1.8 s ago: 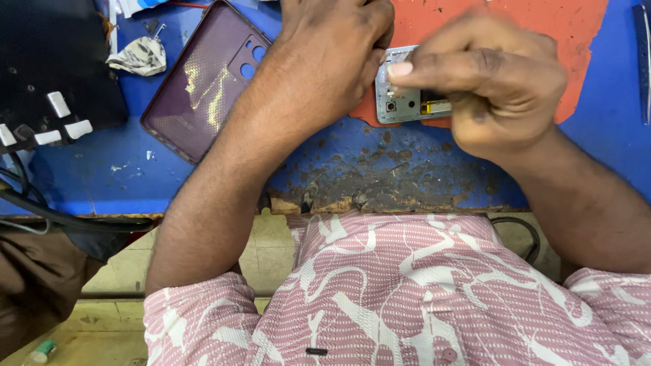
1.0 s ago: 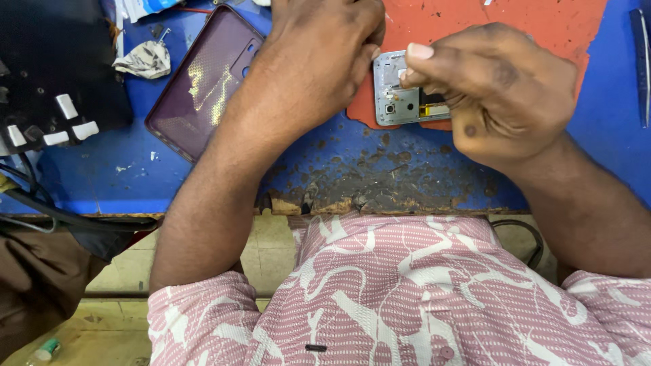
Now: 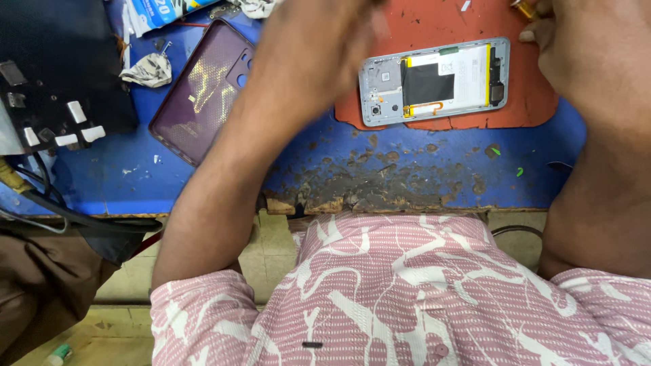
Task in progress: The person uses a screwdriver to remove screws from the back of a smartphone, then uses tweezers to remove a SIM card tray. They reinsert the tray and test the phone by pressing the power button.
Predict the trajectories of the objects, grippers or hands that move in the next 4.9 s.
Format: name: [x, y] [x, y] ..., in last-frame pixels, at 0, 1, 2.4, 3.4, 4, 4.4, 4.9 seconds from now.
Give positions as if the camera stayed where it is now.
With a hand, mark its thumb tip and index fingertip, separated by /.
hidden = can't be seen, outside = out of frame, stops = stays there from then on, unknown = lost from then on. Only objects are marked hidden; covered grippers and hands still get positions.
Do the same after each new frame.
light blue smartphone with back cover removed: [434, 82] [419, 46] [407, 53] [397, 46] [391, 79] [397, 74] [410, 62]
yellow-orange precision screwdriver: [524, 8] hidden hidden hidden [550, 42] stops
left hand: [367, 61]/[376, 29] [397, 37]/outside [392, 46]/[385, 35] [392, 32]/[377, 4] [398, 50]/outside [340, 20]/[388, 18] [352, 32]/outside
right hand: [540, 17]/[545, 12] [447, 64]/[479, 23] [441, 69]/[468, 35] [443, 55]/[483, 3] [452, 67]/[358, 83] [460, 69]/[369, 86] [475, 61]/[387, 79]

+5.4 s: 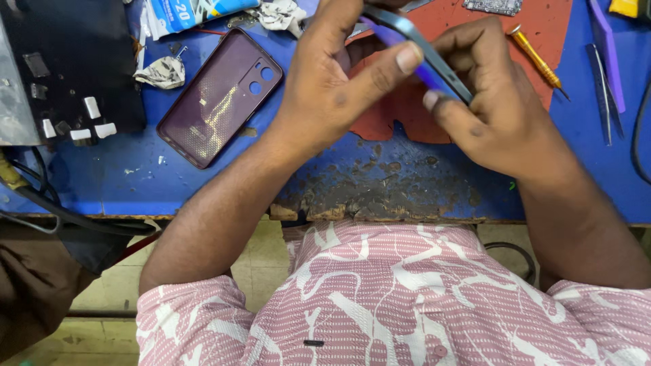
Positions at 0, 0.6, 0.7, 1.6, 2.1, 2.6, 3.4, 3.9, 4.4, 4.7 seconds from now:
light blue smartphone with back cover removed: [422, 56] [433, 73] [435, 74] [441, 76] [439, 92] [429, 98] [427, 98] [429, 95] [424, 95] [423, 94]
left hand: [414, 57]/[404, 10] [411, 65]/[403, 47] [415, 66]/[404, 50] [419, 71]/[408, 62] [411, 94]/[407, 86] [403, 107]/[403, 95] [400, 109]/[399, 99] [403, 104]/[404, 92] [400, 113]/[413, 85] [399, 111]/[407, 89]
right hand: [436, 101]/[437, 59] [477, 86]/[489, 50] [472, 83]/[488, 50] [462, 86]/[501, 71] [450, 93]/[490, 84] [439, 99]/[475, 90] [441, 97]/[468, 84] [443, 96]/[451, 75] [437, 105]/[449, 91] [442, 102]/[449, 91]

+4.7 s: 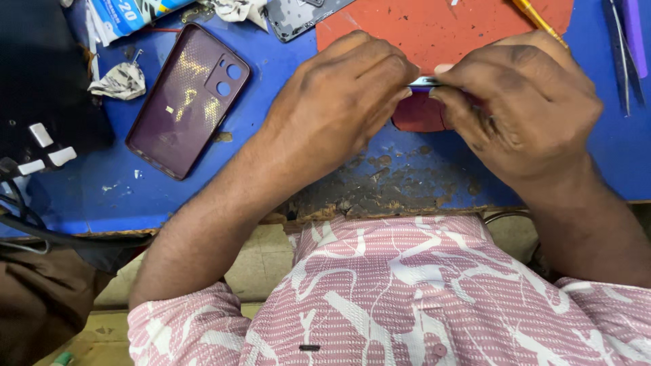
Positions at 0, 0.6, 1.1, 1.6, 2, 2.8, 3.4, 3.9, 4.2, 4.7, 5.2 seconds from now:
light blue smartphone with back cover removed: [423, 83] [419, 83] [420, 83] [419, 82] [421, 79] [400, 58] [405, 72] stops
left hand: [398, 104]/[403, 80] [395, 96]/[396, 78] [394, 98]/[395, 77] [405, 94]/[393, 76] [405, 90]/[392, 73] [415, 75]/[376, 16] [423, 86]/[394, 40] [428, 88]/[399, 47] [430, 88]/[402, 50] [425, 87]/[398, 41] [428, 91]/[400, 51]
right hand: [446, 90]/[454, 78] [453, 90]/[458, 84] [461, 88]/[460, 83] [468, 88]/[455, 85] [467, 84]/[465, 80] [416, 95]/[447, 86] [453, 86]/[463, 89] [457, 88]/[465, 91] [458, 88]/[467, 87] [453, 89]/[463, 88] [452, 93]/[464, 97]

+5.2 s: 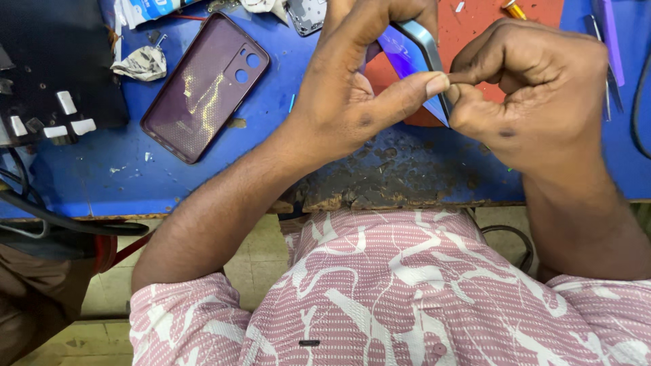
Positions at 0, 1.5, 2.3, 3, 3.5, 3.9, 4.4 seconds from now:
light blue smartphone with back cover removed: [418, 66] [393, 112] [412, 128] [413, 129] [415, 128] [413, 126] [412, 113]
left hand: [438, 82]/[415, 42] outside/[393, 29] outside/[416, 44] [357, 8]/[407, 42] [363, 6]/[412, 38] [366, 3]/[412, 32] outside/[414, 31]
right hand: [457, 88]/[468, 92] [402, 129]/[406, 72] [427, 70]/[437, 50] [417, 75]/[436, 46] [411, 70]/[434, 40] [416, 72]/[434, 41] [427, 120]/[427, 81]

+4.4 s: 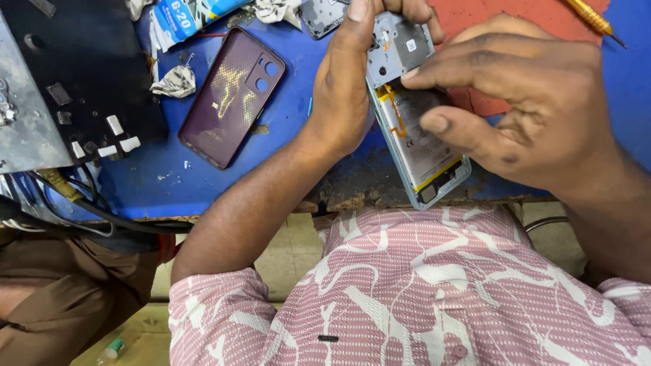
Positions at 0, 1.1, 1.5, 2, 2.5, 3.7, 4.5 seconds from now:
light blue smartphone with back cover removed: [415, 112] [407, 77] [425, 52] [426, 51] [442, 53] [446, 81] [449, 79]
left hand: [351, 5]/[414, 27] [374, 22]/outside [445, 69]/outside [451, 80]/outside [447, 72]/outside [437, 84]/[421, 63] [435, 86]/[424, 63]
right hand: [426, 119]/[425, 79] [411, 109]/[420, 57] [448, 82]/[456, 27] [441, 100]/[451, 39] [464, 97]/[474, 42] [483, 74]/[478, 64] [486, 75]/[483, 66]

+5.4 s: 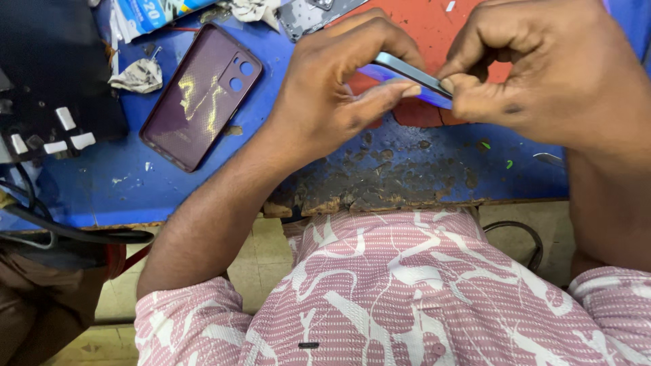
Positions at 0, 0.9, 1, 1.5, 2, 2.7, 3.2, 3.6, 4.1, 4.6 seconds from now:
light blue smartphone with back cover removed: [425, 83] [421, 78] [422, 78] [432, 82] [441, 81] [418, 90] [417, 96] [417, 97] [420, 93] [422, 90]
left hand: [417, 90]/[403, 70] [403, 79]/[392, 62] [405, 78]/[393, 64] [412, 88]/[404, 69] [417, 87]/[408, 70] [389, 95]/[395, 84] [397, 109]/[399, 87] [391, 114]/[396, 93] [388, 111]/[397, 86] [390, 112]/[400, 87]
right hand: [454, 86]/[458, 77] [471, 92]/[472, 59] [468, 90]/[470, 57] [449, 78]/[465, 46] [459, 79]/[480, 41] [432, 83]/[445, 64] [423, 97]/[453, 90] [425, 98]/[452, 91] [424, 95]/[452, 83] [424, 90]/[456, 79]

